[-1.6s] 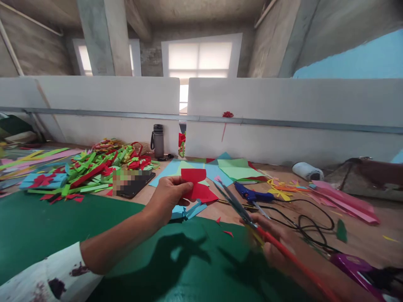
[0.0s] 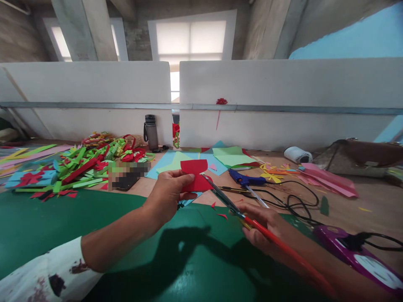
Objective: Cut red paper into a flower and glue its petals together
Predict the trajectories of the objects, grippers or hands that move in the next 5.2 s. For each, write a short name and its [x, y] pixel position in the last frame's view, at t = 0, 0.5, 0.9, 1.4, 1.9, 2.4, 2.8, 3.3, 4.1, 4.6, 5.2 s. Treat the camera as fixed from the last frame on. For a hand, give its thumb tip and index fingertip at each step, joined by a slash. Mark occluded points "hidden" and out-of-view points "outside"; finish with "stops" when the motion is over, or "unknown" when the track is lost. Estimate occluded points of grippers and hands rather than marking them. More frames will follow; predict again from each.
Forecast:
right hand: [239, 229]/[225, 217] [239, 229]/[224, 218] [244, 229]/[225, 221] [243, 231]/[225, 220] [238, 236]/[227, 219] [242, 236]/[229, 222] [241, 239]/[229, 225] [242, 237]/[231, 222] [238, 236]/[229, 223] [239, 237]/[231, 225] [241, 238]/[229, 224]

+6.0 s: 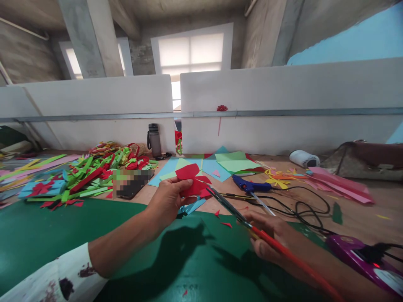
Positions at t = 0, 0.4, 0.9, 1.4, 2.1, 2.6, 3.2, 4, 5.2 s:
left hand: [195, 183]/[192, 180] [197, 183]/[194, 181] [200, 185]/[195, 184] stops

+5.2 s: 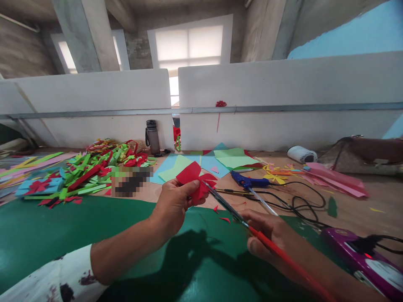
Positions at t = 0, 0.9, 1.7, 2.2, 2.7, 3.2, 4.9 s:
red paper piece: [197, 181] [197, 182] [198, 182] [197, 182] [198, 182] [198, 183] [227, 214]
large scissors with red and yellow handles: [249, 227] [248, 226] [249, 227] [248, 227] [248, 227] [248, 227] [259, 206]
left hand: [199, 181]/[196, 180] [199, 181]/[196, 180] [200, 181]/[196, 180] [199, 183]/[195, 181] [200, 183]/[197, 180] [201, 183]/[196, 181] [232, 209]/[231, 210]
right hand: [241, 239]/[229, 228] [240, 237]/[232, 230] [241, 237]/[237, 236] [239, 239]/[234, 231] [240, 240]/[230, 223] [240, 240]/[239, 238] [244, 220]/[247, 199]

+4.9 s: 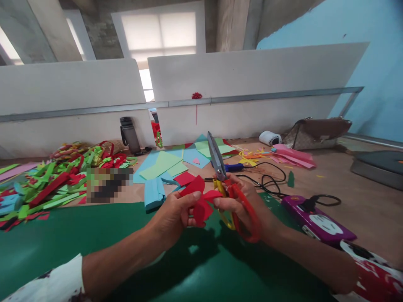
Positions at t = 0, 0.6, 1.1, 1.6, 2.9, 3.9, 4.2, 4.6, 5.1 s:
red paper piece: [200, 200] [201, 202] [194, 195] [199, 195] [173, 174] [175, 175] [175, 175] [169, 169] [168, 170]
large scissors with red and yellow handles: [227, 187] [224, 186] [220, 186] [221, 186] [223, 206] [222, 207] [222, 207] [221, 206] [219, 209]
left hand: [204, 194]/[205, 195] [207, 199]/[207, 200] [200, 193]/[198, 195] [200, 193]/[200, 199] [169, 172]/[168, 173] [172, 174]/[172, 174] [172, 174]/[173, 174] [167, 168]/[167, 169] [165, 170]/[165, 170]
right hand: [214, 202]/[217, 183] [214, 205]/[215, 185] [205, 204]/[208, 180] [207, 198]/[211, 189] [221, 218]/[213, 213] unknown

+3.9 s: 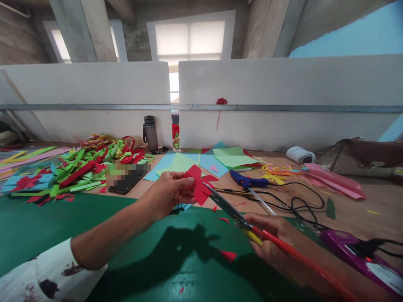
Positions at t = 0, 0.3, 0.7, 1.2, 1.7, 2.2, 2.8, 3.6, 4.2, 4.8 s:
red paper piece: [200, 183] [199, 183] [194, 175] [193, 176] [194, 176] [197, 173] stops
left hand: [196, 181]/[197, 181] [196, 180]/[197, 181] [192, 174]/[192, 175] [190, 176]/[189, 176] [192, 176]/[191, 176] [193, 174]/[193, 175] [194, 174]/[194, 175] [196, 175]/[197, 175] stops

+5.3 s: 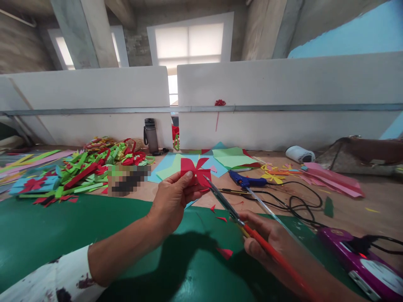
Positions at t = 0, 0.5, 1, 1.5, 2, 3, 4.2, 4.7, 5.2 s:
right hand: [240, 237]/[225, 224] [239, 237]/[225, 225] [238, 239]/[225, 228] [234, 246]/[227, 229] [239, 241]/[229, 230] unknown

